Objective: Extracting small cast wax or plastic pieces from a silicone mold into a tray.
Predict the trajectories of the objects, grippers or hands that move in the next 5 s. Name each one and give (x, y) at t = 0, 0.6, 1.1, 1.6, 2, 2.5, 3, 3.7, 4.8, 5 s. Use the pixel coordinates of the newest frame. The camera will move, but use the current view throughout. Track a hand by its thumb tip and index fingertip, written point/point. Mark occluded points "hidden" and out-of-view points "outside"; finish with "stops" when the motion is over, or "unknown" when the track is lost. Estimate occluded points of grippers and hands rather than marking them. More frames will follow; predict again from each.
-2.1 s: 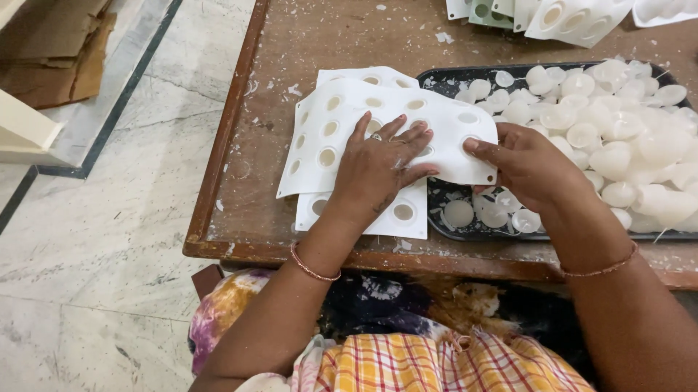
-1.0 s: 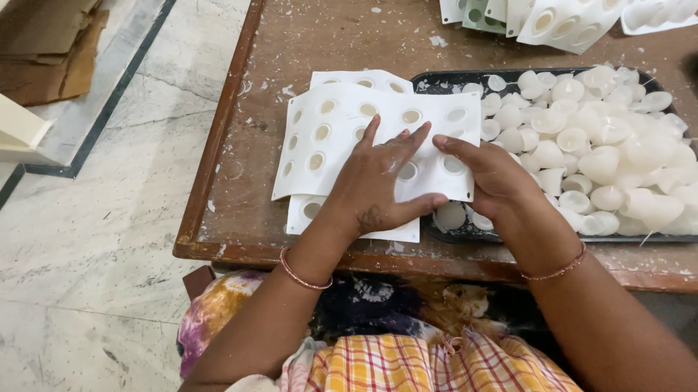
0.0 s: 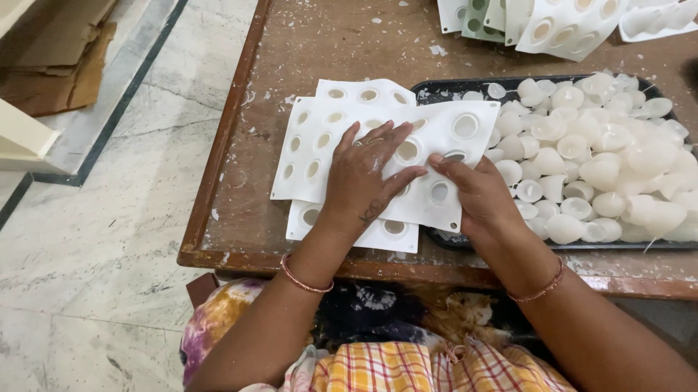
small white wax cone: (408, 150) (404, 149) (403, 149) (402, 152) (400, 149) (400, 150) (400, 150) (438, 145) hidden hidden
left hand: (425, 172)/(411, 125) (424, 170)/(413, 134) (423, 165)/(410, 141) (415, 164)/(404, 141) (411, 159)/(402, 139) (410, 158)/(402, 144) (410, 158)/(402, 144) (412, 163)/(405, 147) (429, 168)/(419, 141) (425, 160)/(416, 112)
right hand: (438, 158)/(432, 148) (437, 161)/(431, 151) (436, 159)/(430, 147) (450, 155)/(449, 143) (430, 178)/(422, 161) (426, 177)/(427, 170) (454, 149)/(457, 134) (434, 162)/(439, 131) (437, 143)/(428, 134) (434, 153)/(428, 135)

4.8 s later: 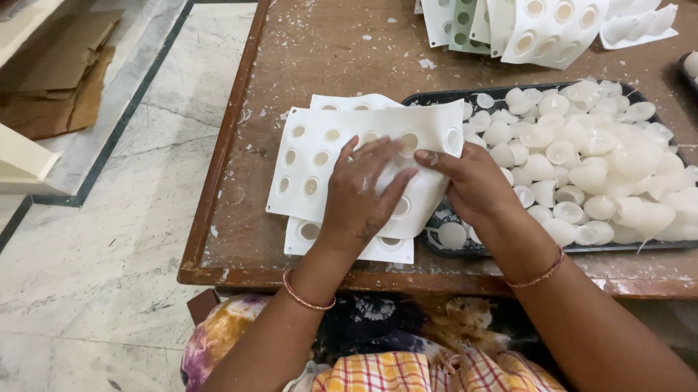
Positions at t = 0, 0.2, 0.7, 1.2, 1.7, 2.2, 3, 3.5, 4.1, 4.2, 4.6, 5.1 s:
white silicone mold: (369, 169) (368, 173) (360, 172) (359, 172) (360, 167) (364, 171) (367, 168) (366, 168) (374, 172) (374, 170) (381, 175) (393, 173)
small white wax cone: (408, 143) (406, 148) (403, 162) (403, 167) (400, 161) (411, 172) (417, 173) (415, 173) hidden hidden hidden hidden
small white wax cone: (371, 138) hidden hidden hidden hidden hidden hidden hidden hidden hidden (379, 144) (389, 143)
small white wax cone: hidden hidden hidden hidden hidden hidden hidden hidden hidden hidden (371, 170) (384, 173)
small white wax cone: hidden hidden hidden hidden hidden hidden hidden hidden hidden hidden (358, 194) (380, 205)
left hand: (416, 178)/(405, 152) (411, 170)/(401, 125) (412, 178)/(408, 132) (409, 179)/(412, 146) (404, 168)/(403, 141) (405, 177)/(409, 152) (409, 178)/(414, 159) (403, 171)/(411, 158) (415, 179)/(413, 147) (417, 177)/(413, 143) (383, 157)/(361, 106) (300, 146)/(277, 119)
right hand: (423, 154)/(414, 145) (420, 163)/(415, 147) (424, 172)/(418, 155) (423, 171)/(420, 149) (420, 171)/(418, 150) (425, 148)/(430, 151) (428, 147)/(419, 146) (411, 185)/(412, 157) unknown

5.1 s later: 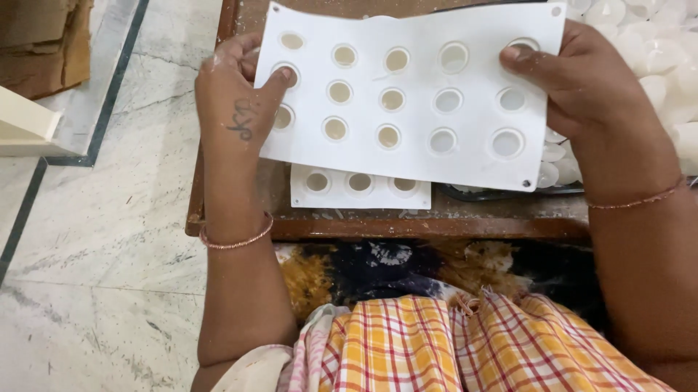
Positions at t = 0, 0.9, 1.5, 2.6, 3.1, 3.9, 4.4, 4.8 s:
white silicone mold: (401, 98) (421, 109) (428, 121) (421, 128) (423, 128) (415, 121) (426, 128) (427, 133)
small white wax cone: (396, 60) hidden hidden (436, 92) (439, 95) (419, 90) hidden hidden
small white wax cone: (392, 99) (417, 107) (429, 117) (430, 129) (430, 129) (415, 117) (426, 125) (428, 130)
small white wax cone: (388, 137) (422, 143) (427, 155) (421, 164) (423, 164) (414, 151) (417, 162) (415, 167)
left hand: (291, 74)/(261, 43) (400, 58)/(394, 60) (435, 69)/(436, 59) (440, 124)/(455, 50) (446, 122)/(454, 52) (416, 96)/(424, 70) (425, 95)/(427, 62) (418, 92)/(423, 65)
right hand: (511, 54)/(497, 41) (507, 70)/outside (445, 101)/(443, 58) (458, 113)/(459, 94) (459, 101)/(449, 93) (422, 100)/(417, 75) (569, 19)/outside (450, 143)/(461, 87)

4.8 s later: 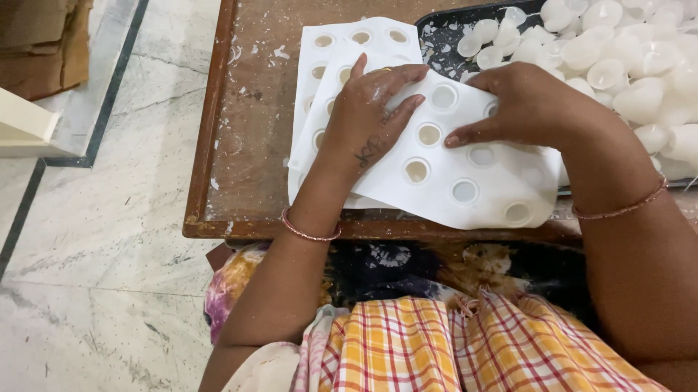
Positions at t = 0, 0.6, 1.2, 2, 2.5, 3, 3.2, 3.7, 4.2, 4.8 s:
white silicone mold: (428, 137) (421, 122) (413, 125) stops
small white wax cone: (429, 135) (425, 112) (419, 114) (424, 117) (423, 121) (412, 113) (415, 107) (535, 24) hidden hidden
small white wax cone: (416, 171) (409, 156) (403, 150) (404, 153) (402, 154) stops
left hand: (419, 98)/(424, 71) (433, 142)/(450, 79) (426, 153)/(442, 76) (430, 154)/(447, 75) (429, 156)/(443, 79) (425, 141)/(431, 85) (423, 127)/(423, 87) (424, 117)/(424, 94) (412, 108)/(421, 98) (414, 106)/(420, 95)
right hand: (451, 148)/(461, 92) (449, 102)/(449, 73) (448, 104)/(436, 74) (440, 118)/(429, 73) (440, 112)/(426, 91) (433, 108)/(446, 73) (428, 125)/(428, 43) (533, 39)/(538, 14) (439, 153)/(439, 105) (537, 59)/(529, 52)

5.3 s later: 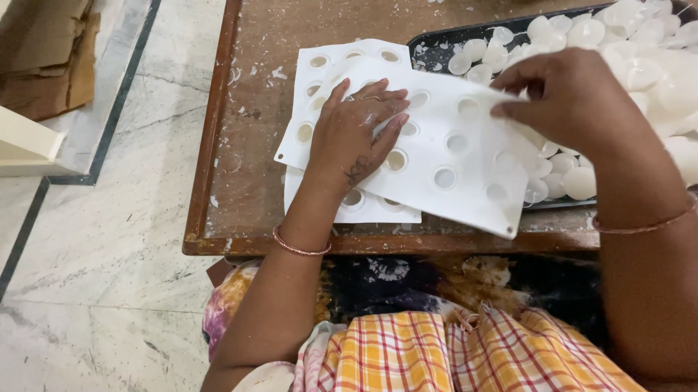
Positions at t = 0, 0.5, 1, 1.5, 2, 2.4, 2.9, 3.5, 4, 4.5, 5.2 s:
white silicone mold: (406, 136) (405, 128) (393, 105) (399, 96) (403, 88) (403, 90) (410, 94) stops
small white wax cone: (395, 160) (402, 152) (392, 129) (402, 104) (412, 105) (412, 103) (415, 113) stops
left hand: (406, 120)/(410, 109) (407, 140)/(402, 99) (386, 116)/(376, 92) (392, 115)/(390, 79) (420, 138)/(416, 81) (427, 132)/(417, 81) (431, 135)/(425, 85) (432, 133)/(419, 85) (430, 135)/(420, 85) (429, 140)/(419, 91) (430, 139)/(418, 102)
right hand: (490, 118)/(494, 92) (442, 155)/(448, 145) (440, 197)/(446, 167) (424, 118)/(417, 123) (434, 110)/(422, 105) (436, 112)/(430, 99) (439, 117)/(434, 100) (437, 112)/(435, 98) (439, 110)/(436, 94) (439, 113)/(437, 92) (440, 113)/(429, 101)

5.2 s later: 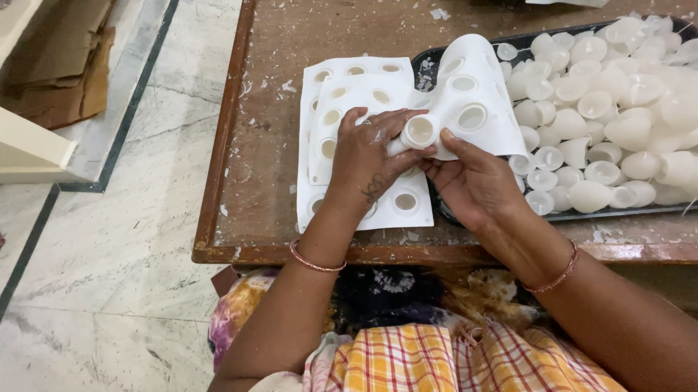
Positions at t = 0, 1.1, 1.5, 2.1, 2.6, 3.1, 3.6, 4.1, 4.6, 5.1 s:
white silicone mold: (417, 113) (419, 122) (417, 120) (424, 113) (419, 123) (422, 126) (422, 123) (423, 120) (429, 108) (442, 91)
small white wax cone: (420, 131) (430, 140) (434, 139) (420, 126) (435, 137) (573, 71) hidden hidden hidden hidden
left hand: (437, 156)/(426, 119) (434, 160)/(423, 121) (438, 163)/(430, 123) (423, 142)/(415, 120) (423, 150)/(425, 129) (435, 160)/(435, 118) (442, 160)/(432, 113) (318, 107)/(297, 107) (327, 103)/(316, 108) (359, 126)/(348, 142)
right hand: (448, 130)/(436, 119) (448, 129)/(433, 125) (447, 129)/(434, 121) (456, 144)/(460, 150) (439, 158)/(448, 95) (562, 93)/(573, 60) (484, 192)/(480, 94) (505, 175)/(533, 102) (545, 87)/(558, 52) (511, 101)/(510, 115)

